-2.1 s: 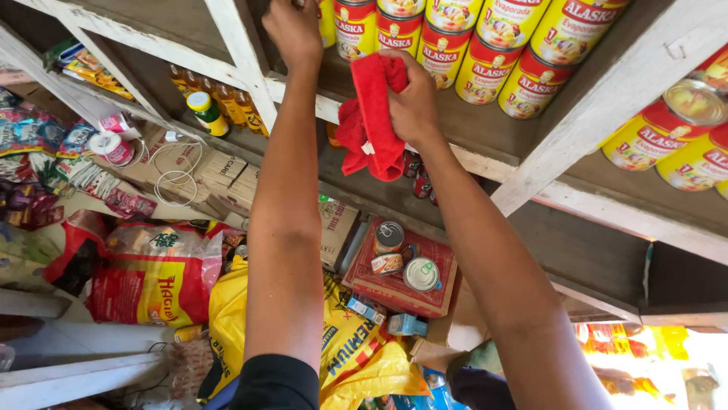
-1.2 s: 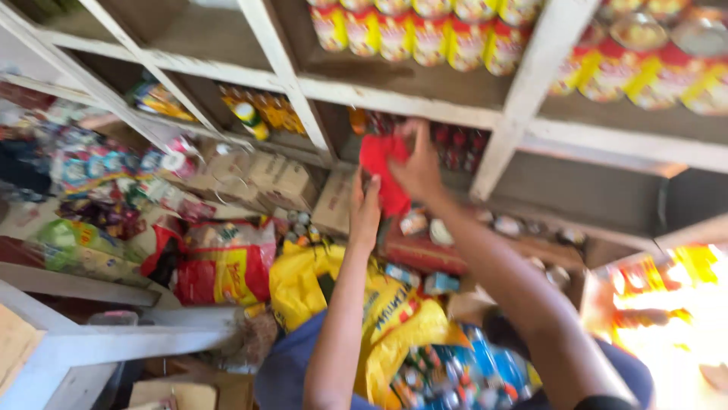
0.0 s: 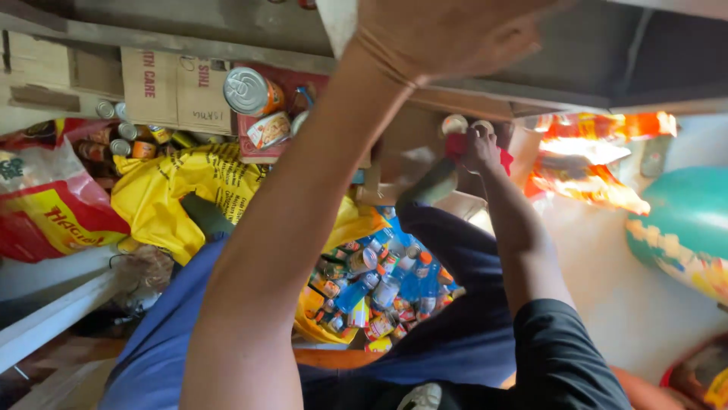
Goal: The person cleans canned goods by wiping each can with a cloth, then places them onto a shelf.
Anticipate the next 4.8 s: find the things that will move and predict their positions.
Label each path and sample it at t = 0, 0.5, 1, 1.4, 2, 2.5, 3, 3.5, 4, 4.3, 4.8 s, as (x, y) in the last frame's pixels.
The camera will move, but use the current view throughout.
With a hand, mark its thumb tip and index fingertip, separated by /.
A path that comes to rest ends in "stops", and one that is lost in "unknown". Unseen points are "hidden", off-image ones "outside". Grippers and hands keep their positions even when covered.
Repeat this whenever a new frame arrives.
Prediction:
red cloth: (472, 150) (495, 163) (467, 149) (468, 382) outside outside outside outside outside outside outside
yellow and red Alaska milk can: (454, 126) (450, 133) (444, 142) (428, 350) outside outside outside outside outside outside outside
right hand: (453, 159)/(467, 127) (452, 139)/(478, 118) (459, 172)/(486, 129) (451, 394)/(480, 338) outside outside outside outside outside outside outside

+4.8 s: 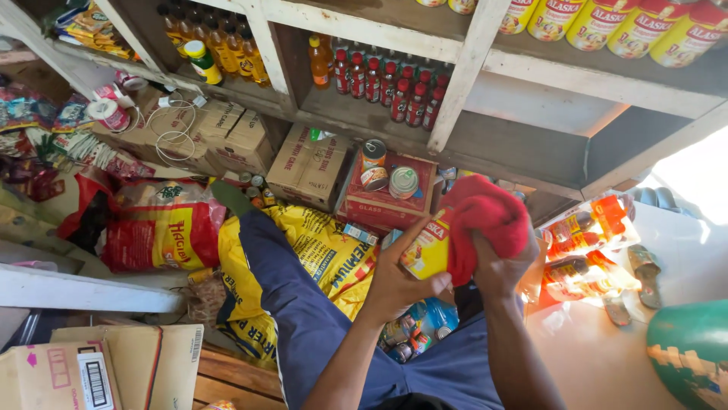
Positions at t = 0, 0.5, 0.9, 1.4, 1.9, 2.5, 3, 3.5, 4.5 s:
red cloth: (483, 222) (448, 232) (450, 235) (443, 240) (457, 269) (459, 294) (503, 233) (485, 222) (436, 239)
yellow and red Alaska milk can: (430, 247) (404, 258) (412, 271) (421, 284) (422, 247) (431, 281) (444, 231) (426, 231) (413, 250)
left hand: (448, 278)/(435, 220) (386, 262)/(404, 232) (435, 299)/(408, 233) (447, 296)/(425, 237) (420, 285)/(396, 221) (440, 304)/(413, 234) (449, 232)/(419, 205) (446, 237)/(419, 197) (422, 250)/(417, 223)
right hand: (474, 222)/(485, 207) (438, 265)/(460, 223) (439, 248)/(455, 211) (433, 244)/(449, 206) (430, 290)/(447, 257) (452, 309)/(445, 269) (490, 238)/(494, 218) (465, 239)/(470, 206) (442, 260)/(423, 216)

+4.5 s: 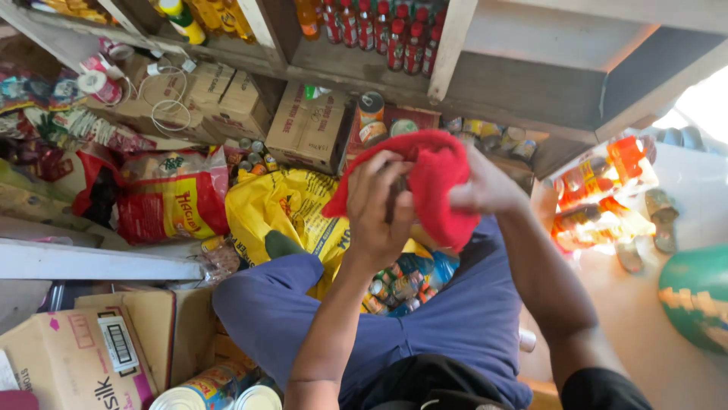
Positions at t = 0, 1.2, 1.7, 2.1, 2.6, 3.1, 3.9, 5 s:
red cloth: (430, 182) (441, 221) (428, 228) (440, 228) (476, 230) (494, 229) (471, 202) (459, 159)
yellow and red Alaska milk can: (404, 194) (409, 210) (405, 187) (406, 212) (431, 225) (448, 234) (422, 177) (385, 153)
left hand: (409, 191)/(405, 163) (426, 204)/(427, 179) (420, 167)/(403, 155) (392, 197)/(377, 169) (408, 226)/(395, 173) (447, 289)/(404, 179) (435, 219)/(392, 130) (350, 147)/(392, 131)
right hand: (435, 203)/(416, 159) (437, 255)/(416, 190) (413, 229)/(404, 192) (432, 205)/(412, 199) (446, 199)/(413, 186) (453, 195)/(415, 176) (468, 156)/(437, 137) (457, 167)/(458, 154)

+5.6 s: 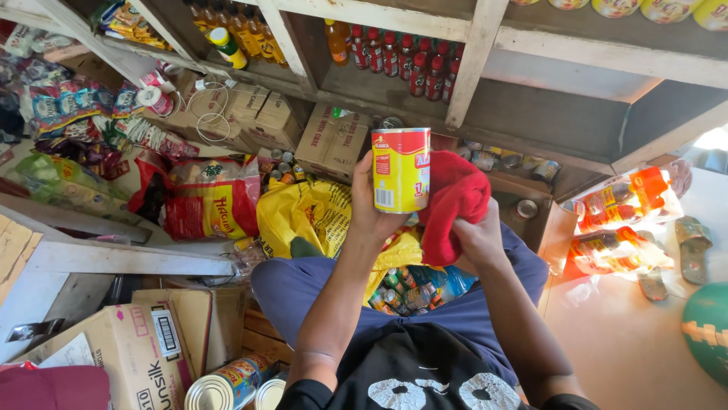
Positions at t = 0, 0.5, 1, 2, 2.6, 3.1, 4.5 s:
red cloth: (454, 202) (453, 205) (465, 183) outside outside outside outside
yellow and red Alaska milk can: (400, 170) (413, 171) (431, 156) outside outside outside outside
left hand: (370, 154)/(405, 145) (381, 153)/(411, 139) (446, 173)/(438, 136) outside outside outside outside
right hand: (446, 216)/(442, 205) (437, 216)/(445, 191) (435, 187)/(459, 156) outside outside stops

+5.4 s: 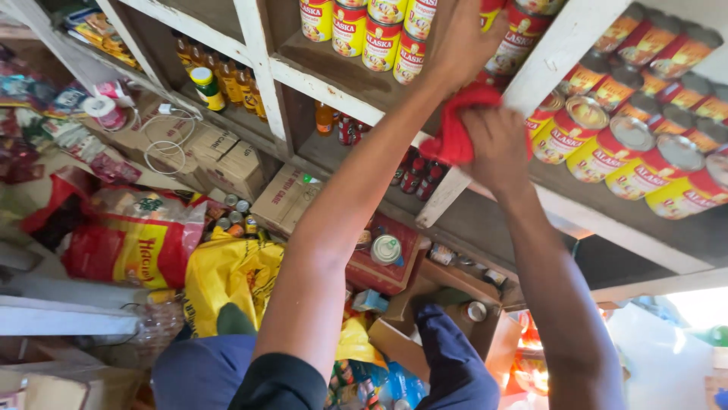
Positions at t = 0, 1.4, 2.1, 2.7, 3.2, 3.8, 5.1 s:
red cloth: (458, 123) (506, 293) (495, 330) (418, 405) outside outside outside
yellow and red Alaska milk can: (472, 312) hidden (480, 298) outside outside outside (343, 402)
left hand: (504, 14)/outside (346, 409)/(335, 369) (420, 326)/(409, 297) outside (345, 401)/(347, 391) (338, 408)/(329, 367) outside/(335, 345)
right hand: (454, 150)/(468, 116) (499, 298)/(525, 284) (492, 333)/(507, 304) outside/(374, 344) outside/(389, 373) outside/(391, 394) outside/(384, 359)

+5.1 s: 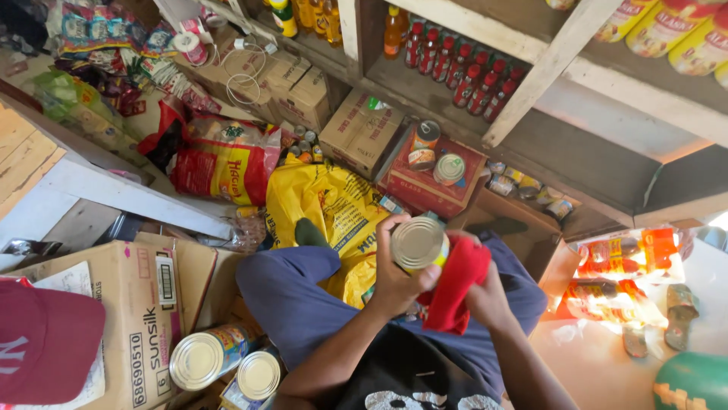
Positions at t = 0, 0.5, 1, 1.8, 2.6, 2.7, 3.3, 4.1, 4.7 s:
red cloth: (457, 282) (473, 276) (454, 271) (444, 266) (456, 254) (456, 254) (441, 269) (445, 255) (479, 279)
yellow and red Alaska milk can: (419, 247) (425, 244) (427, 274) (420, 272) (432, 273) (431, 273) (421, 261) (425, 265) (444, 248)
left hand: (435, 264)/(408, 218) (442, 252)/(419, 215) (454, 286)/(447, 235) (436, 283)/(434, 231) (443, 293)/(427, 214) (441, 294)/(426, 214) (438, 286)/(412, 203) (441, 288)/(414, 202) (470, 273)/(442, 209)
right hand: (444, 276)/(446, 237) (454, 275)/(475, 234) (447, 277)/(443, 224) (441, 259)/(445, 228) (455, 247)/(464, 215) (456, 247)/(467, 215) (440, 269)/(448, 234) (446, 257)/(454, 227) (471, 214)/(458, 197)

